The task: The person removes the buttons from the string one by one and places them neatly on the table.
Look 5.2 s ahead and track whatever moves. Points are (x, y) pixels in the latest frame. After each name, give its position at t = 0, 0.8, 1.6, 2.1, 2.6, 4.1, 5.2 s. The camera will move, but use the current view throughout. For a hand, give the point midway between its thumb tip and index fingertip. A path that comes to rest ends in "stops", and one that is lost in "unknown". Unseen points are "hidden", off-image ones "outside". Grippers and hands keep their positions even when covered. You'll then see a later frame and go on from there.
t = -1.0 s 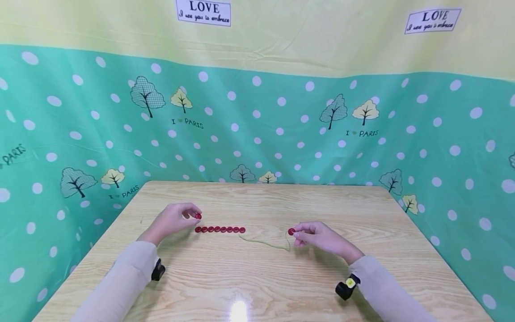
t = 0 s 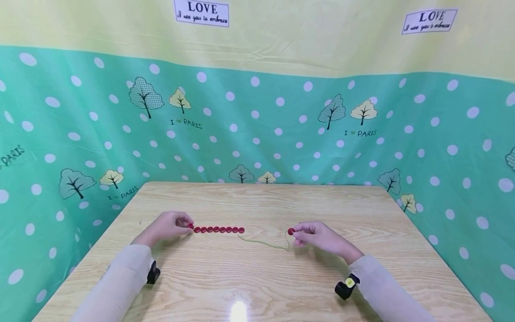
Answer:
red button: (291, 232) (291, 232) (291, 232) (289, 230) (288, 231) (283, 230) (272, 224)
left hand: (188, 230) (187, 232) (198, 223) (210, 220) (233, 224) (282, 234) (272, 228)

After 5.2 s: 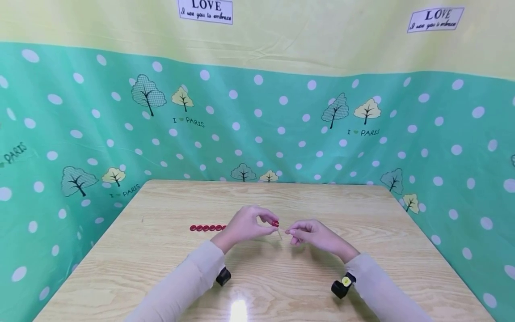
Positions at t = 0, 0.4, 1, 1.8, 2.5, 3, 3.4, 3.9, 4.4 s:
red button: (275, 224) (265, 217) (254, 213) (240, 208) (228, 207) (220, 206) (214, 207) (209, 207) (206, 207)
thin green string: (278, 243) (267, 237) (255, 231) (247, 226) (240, 228) hidden hidden hidden (283, 241)
left hand: (275, 227) (265, 222) (253, 217) (239, 211) (227, 209) (219, 210) (213, 210) (208, 210) (204, 210)
right hand: (287, 235) (289, 235) (290, 235) (293, 234) (294, 234) (296, 233) stops

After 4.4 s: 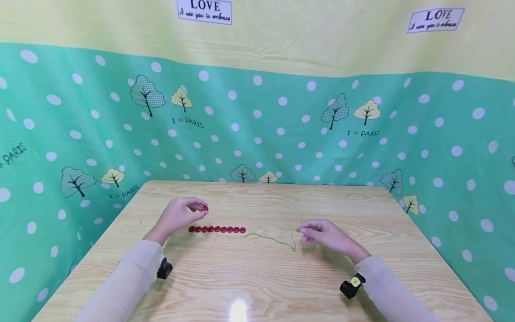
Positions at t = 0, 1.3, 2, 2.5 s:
red button: (204, 208) (186, 227) stops
left hand: (203, 211) (183, 230) (183, 231) (190, 222)
right hand: (298, 233) (302, 232) (307, 231) (315, 230)

